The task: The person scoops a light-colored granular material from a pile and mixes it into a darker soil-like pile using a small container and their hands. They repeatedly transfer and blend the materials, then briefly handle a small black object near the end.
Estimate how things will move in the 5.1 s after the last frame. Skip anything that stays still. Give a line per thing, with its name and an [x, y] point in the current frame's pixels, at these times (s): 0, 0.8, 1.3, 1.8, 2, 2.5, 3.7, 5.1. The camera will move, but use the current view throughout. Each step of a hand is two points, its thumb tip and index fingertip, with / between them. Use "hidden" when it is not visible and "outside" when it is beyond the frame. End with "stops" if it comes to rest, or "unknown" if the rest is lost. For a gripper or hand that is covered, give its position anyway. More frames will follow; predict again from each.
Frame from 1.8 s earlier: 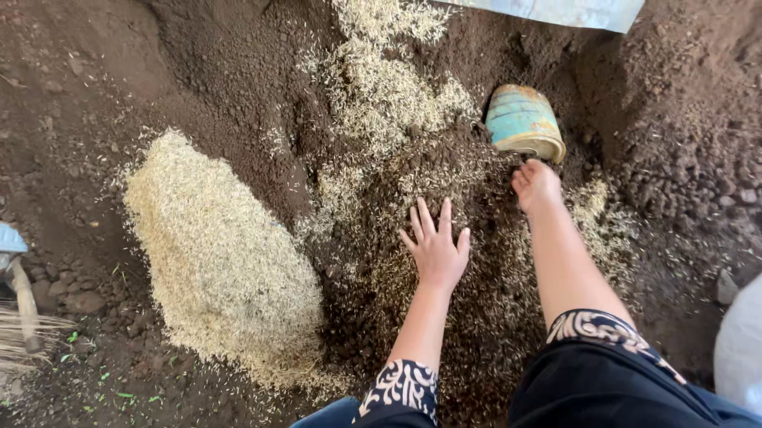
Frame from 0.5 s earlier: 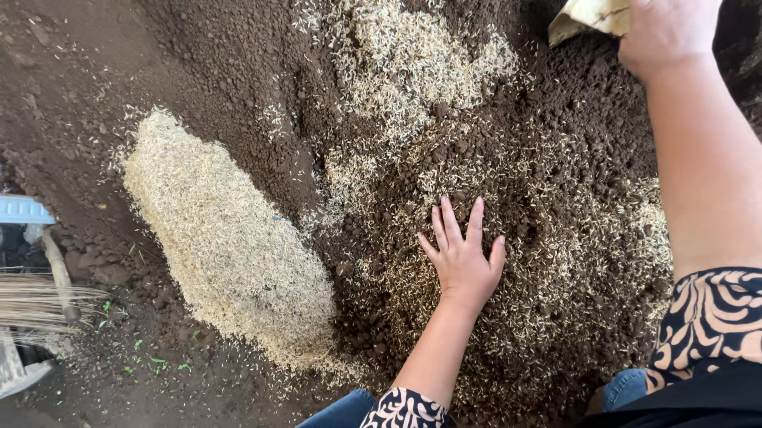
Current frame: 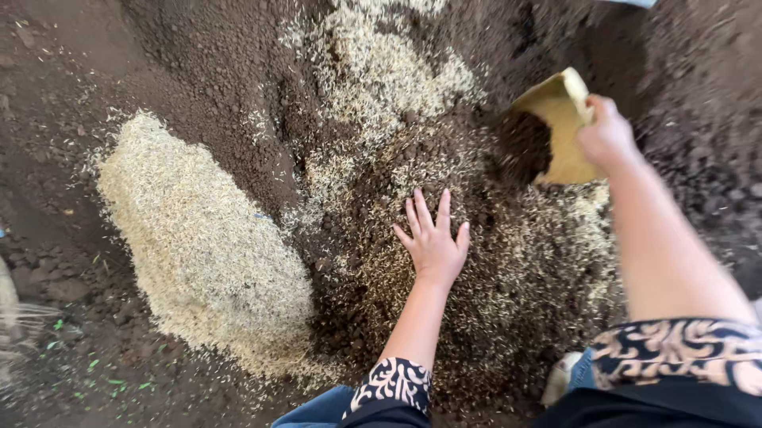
teal and cream cut plastic scoop: [557, 128] [596, 120] [567, 149] [501, 170] [475, 188] [440, 142] [388, 163] [388, 163]
left hand: [467, 224]/[445, 191] [438, 229]/[412, 208] [439, 233]/[413, 212] [444, 230]/[418, 204] [446, 228]/[412, 202] [452, 253]/[415, 222] [414, 227]/[379, 233] [411, 252]/[411, 265]
right hand: [583, 129]/[590, 96] [589, 133]/[657, 77] [577, 161]/[603, 112] [515, 205]/[534, 138] [498, 219]/[513, 146] [463, 167]/[461, 87] [506, 195]/[517, 202] [525, 233]/[518, 242]

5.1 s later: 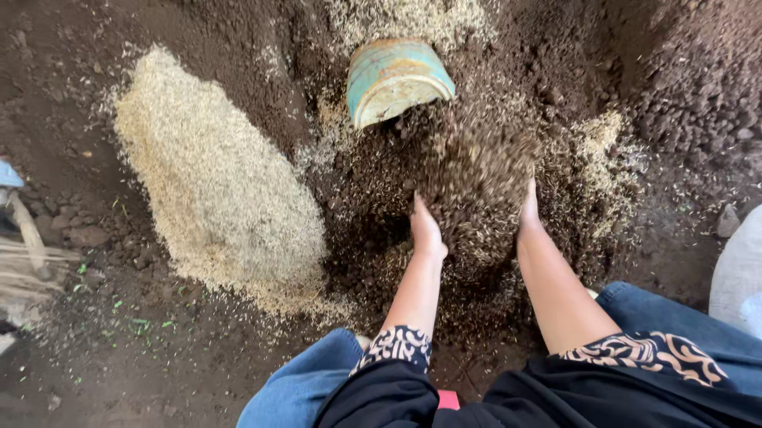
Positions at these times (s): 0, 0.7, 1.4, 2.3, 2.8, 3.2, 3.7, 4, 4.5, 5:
left hand: [416, 192]/[415, 209] [389, 228]/[364, 240] [417, 189]/[420, 197] [401, 232]/[386, 250] [422, 186]/[431, 187] [433, 162]/[408, 143] [423, 217]/[413, 195] [445, 223]/[425, 194] [478, 194]/[448, 163] [501, 170]/[494, 142]
right hand: [532, 172]/[523, 186] [558, 188]/[573, 198] [527, 165]/[520, 179] [526, 212]/[545, 233] [524, 163]/[512, 178] [485, 152]/[500, 124] [457, 249]/[458, 213] [475, 246]/[456, 231] [502, 159]/[506, 136] [560, 93]/[556, 90]

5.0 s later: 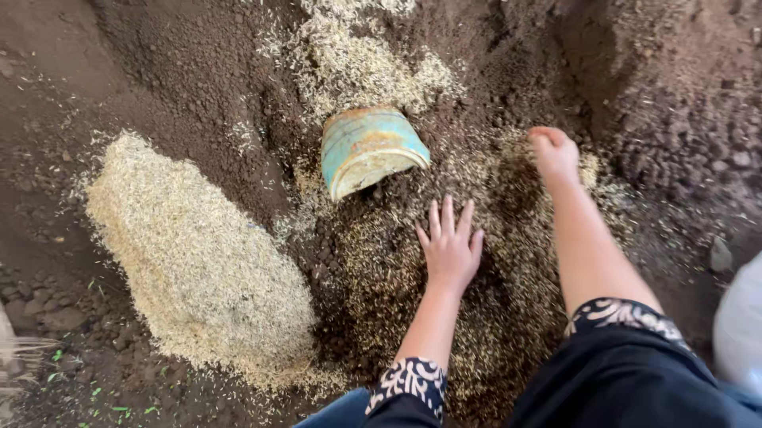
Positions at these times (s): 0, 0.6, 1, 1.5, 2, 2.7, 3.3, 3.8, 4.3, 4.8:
teal and cream cut plastic scoop: [371, 151] [371, 151] [371, 151] [371, 151] [371, 151] [354, 133] [635, 62] [532, 125] [500, 164] [697, 44]
left hand: [481, 228]/[471, 200] [475, 236]/[464, 207] [415, 231]/[407, 211] [429, 285]/[417, 255] [430, 262]/[411, 240] [446, 253]/[413, 223] [458, 245]/[418, 217] [467, 245]/[428, 211] [461, 242]/[423, 213] [457, 252]/[425, 221]
right hand: [534, 140]/[530, 136] [456, 124]/[475, 121] [447, 219]/[441, 190] [467, 230]/[464, 215] [465, 226]/[454, 208] [384, 155]/[381, 109] [626, 93]/[701, 26] [546, 145]/[554, 72] [521, 185]/[530, 90] [672, 76]/[761, 15]

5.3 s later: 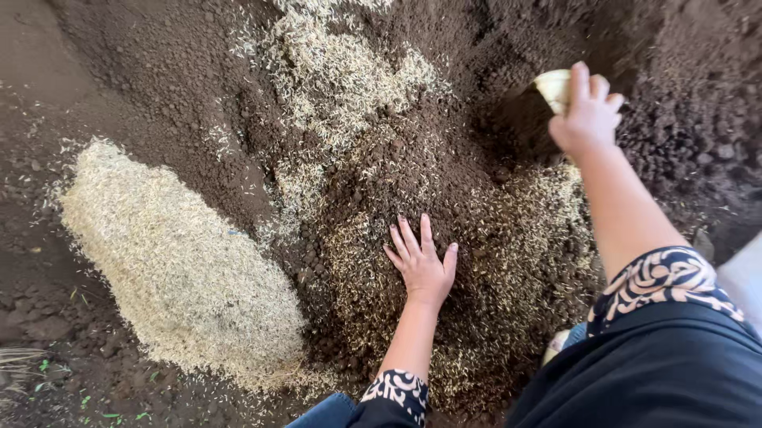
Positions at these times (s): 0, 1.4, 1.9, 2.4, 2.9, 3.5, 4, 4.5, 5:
teal and cream cut plastic scoop: [550, 105] [554, 56] [500, 152] [420, 227] [362, 145] stops
left hand: [455, 244]/[423, 215] [463, 266]/[449, 239] [445, 250]/[430, 230] [421, 242]/[411, 235] [407, 252]/[398, 228] [388, 240]/[382, 221] [410, 237]/[418, 226] [428, 239]/[426, 223] [421, 233]/[423, 228]
right hand: [567, 122]/[580, 67] [547, 68]/[591, 20] [516, 164]/[533, 102] [454, 223]/[459, 149] [421, 192]/[426, 158] [457, 202]/[465, 188] [444, 218]/[448, 214] [447, 219]/[445, 220] [439, 223]/[447, 202]

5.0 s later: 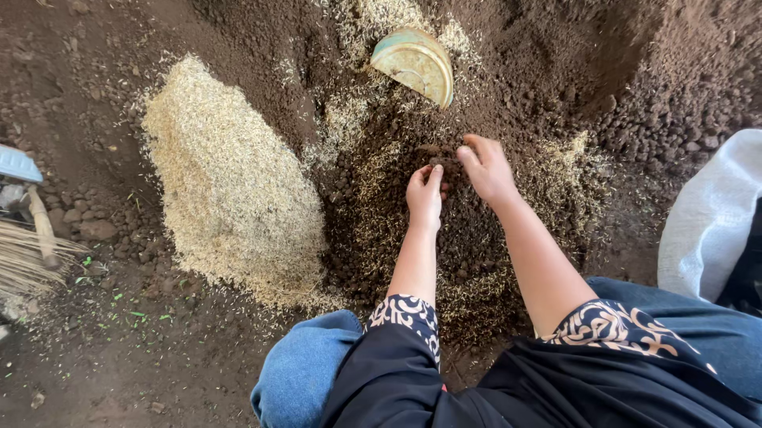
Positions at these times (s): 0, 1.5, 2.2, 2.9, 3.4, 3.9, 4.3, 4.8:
left hand: [440, 168]/[441, 168] [433, 183]/[423, 161] [400, 201]/[385, 222] [391, 224]/[376, 232] [416, 239]/[427, 247] [377, 167]/[372, 170] [387, 193]/[368, 204] [426, 171]/[413, 187]
right hand: [458, 153]/[464, 142] [460, 163]/[488, 136] [521, 180]/[521, 197] [533, 202]/[535, 208] [506, 235]/[496, 248] [530, 148]/[537, 151] [511, 167]/[524, 181] [502, 153]/[503, 163]

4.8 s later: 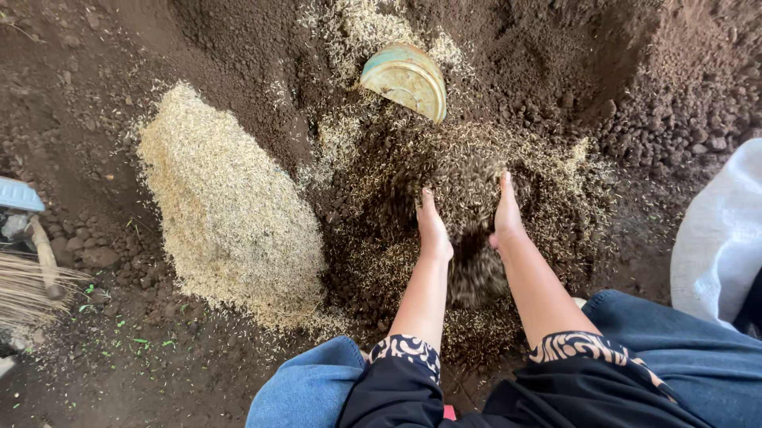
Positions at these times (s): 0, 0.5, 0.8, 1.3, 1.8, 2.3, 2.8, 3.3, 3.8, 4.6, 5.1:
left hand: [426, 191]/[415, 205] [380, 175]/[359, 182] [409, 176]/[389, 190] [453, 230]/[436, 199] [445, 246]/[430, 219] [433, 228]/[430, 217] [427, 239]/[429, 225] [416, 286]/[422, 294] [386, 199]/[398, 211] [422, 258]/[440, 249] [436, 185]/[415, 167]
right hand: [505, 172]/[507, 179] [514, 146]/[523, 152] [493, 150]/[499, 167] [456, 206]/[455, 182] [466, 228]/[472, 195] [497, 199]/[480, 193] [488, 230]/[473, 215] [484, 278]/[487, 295] [511, 190]/[501, 194] [482, 252]/[470, 251] [458, 180]/[472, 151]

